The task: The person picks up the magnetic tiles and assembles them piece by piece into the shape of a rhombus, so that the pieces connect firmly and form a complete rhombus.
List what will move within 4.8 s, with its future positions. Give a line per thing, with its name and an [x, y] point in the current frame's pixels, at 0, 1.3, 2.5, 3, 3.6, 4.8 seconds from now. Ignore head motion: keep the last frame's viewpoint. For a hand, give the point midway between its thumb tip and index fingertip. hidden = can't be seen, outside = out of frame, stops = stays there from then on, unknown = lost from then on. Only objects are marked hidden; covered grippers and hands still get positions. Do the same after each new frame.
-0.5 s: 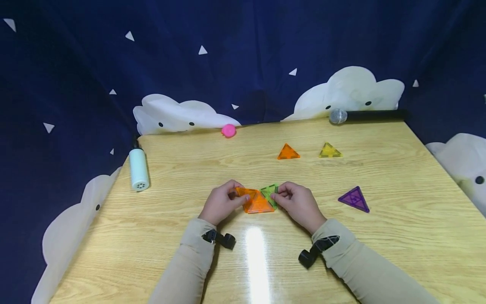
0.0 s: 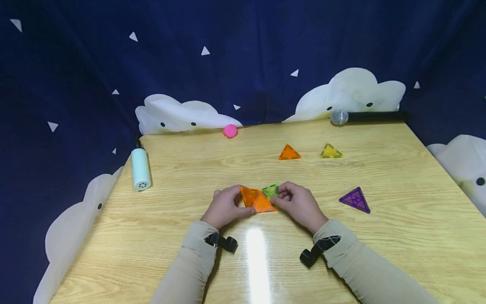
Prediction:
left hand: [256, 202] [254, 191] [261, 212] [261, 212] [261, 211] [249, 196]
right hand: [276, 198] [265, 206] [266, 209] [267, 209] [269, 199] [280, 199]

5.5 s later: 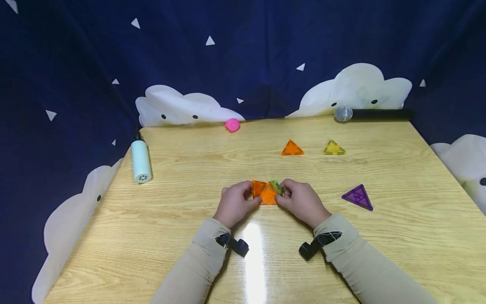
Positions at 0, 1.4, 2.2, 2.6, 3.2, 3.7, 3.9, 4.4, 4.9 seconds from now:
joined orange and green magnetic tiles: [267, 192] [267, 194] [267, 194] [268, 194] [269, 197] [269, 198] [268, 196] [263, 190] [255, 183]
left hand: [262, 195] [266, 193] [266, 195] [266, 193] [270, 192] [271, 193] [268, 190] [262, 185] [254, 179]
right hand: [279, 195] [275, 198] [274, 196] [274, 196] [274, 195] [276, 192] [282, 190] [301, 186] [324, 188]

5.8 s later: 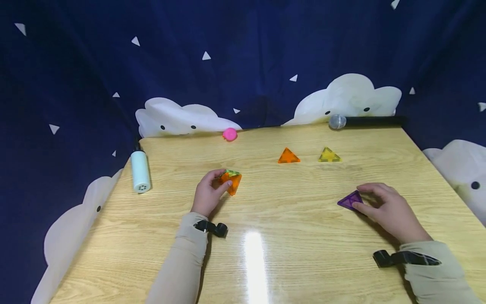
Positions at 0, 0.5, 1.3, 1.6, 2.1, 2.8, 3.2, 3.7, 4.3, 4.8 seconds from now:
purple triangular magnetic tile: [352, 201] [352, 201] [349, 202] [345, 202] [335, 205] [323, 209] stops
left hand: [231, 176] [224, 173] [221, 170] [224, 167] [235, 169] [252, 173] [265, 175] [273, 175] [277, 164] [284, 163]
right hand: [356, 196] [359, 199] [354, 202] [351, 203] [340, 204] [325, 209] stops

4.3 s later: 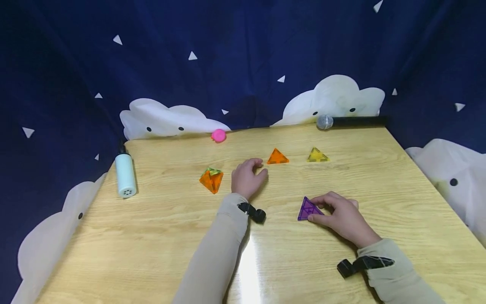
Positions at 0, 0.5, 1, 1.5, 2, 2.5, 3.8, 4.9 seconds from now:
orange triangular magnetic tile: [277, 158] [278, 158] [276, 164] [275, 166] [275, 168] [273, 170] [272, 176] [274, 190]
left hand: [267, 165] [273, 164] [273, 170] [272, 171] [274, 169] [273, 165] [274, 172] [274, 183]

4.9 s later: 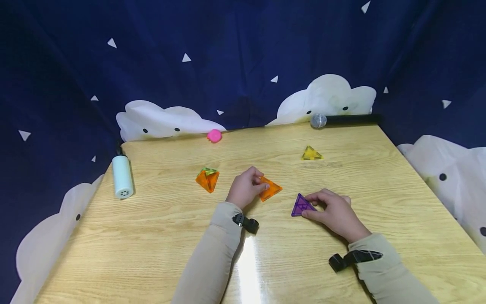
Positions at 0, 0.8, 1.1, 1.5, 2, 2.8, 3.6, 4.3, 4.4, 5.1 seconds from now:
orange triangular magnetic tile: [269, 188] [273, 194] [274, 194] [276, 195] [276, 195] stops
purple triangular magnetic tile: [302, 207] [293, 205] [290, 204] [288, 203] stops
left hand: [269, 181] [271, 187] [272, 188] [273, 190] [275, 191] [272, 194] stops
right hand: [306, 205] [297, 203] [294, 203] [292, 203] [291, 203] [304, 185] [320, 161] [316, 161] [316, 160] [317, 168]

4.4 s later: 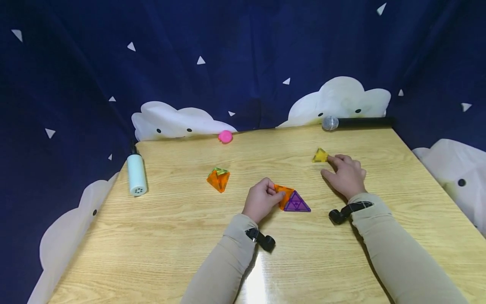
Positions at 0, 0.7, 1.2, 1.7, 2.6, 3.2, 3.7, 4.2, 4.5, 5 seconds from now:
yellow triangular magnetic tile: [322, 156] [323, 163] [323, 163] [325, 169] [324, 170] [325, 176] [324, 187] [326, 190] [326, 193] [322, 197]
right hand: [327, 163] [328, 170] [329, 167] [327, 166] [326, 170] [327, 176] [328, 182] [331, 184] [331, 187] [326, 191]

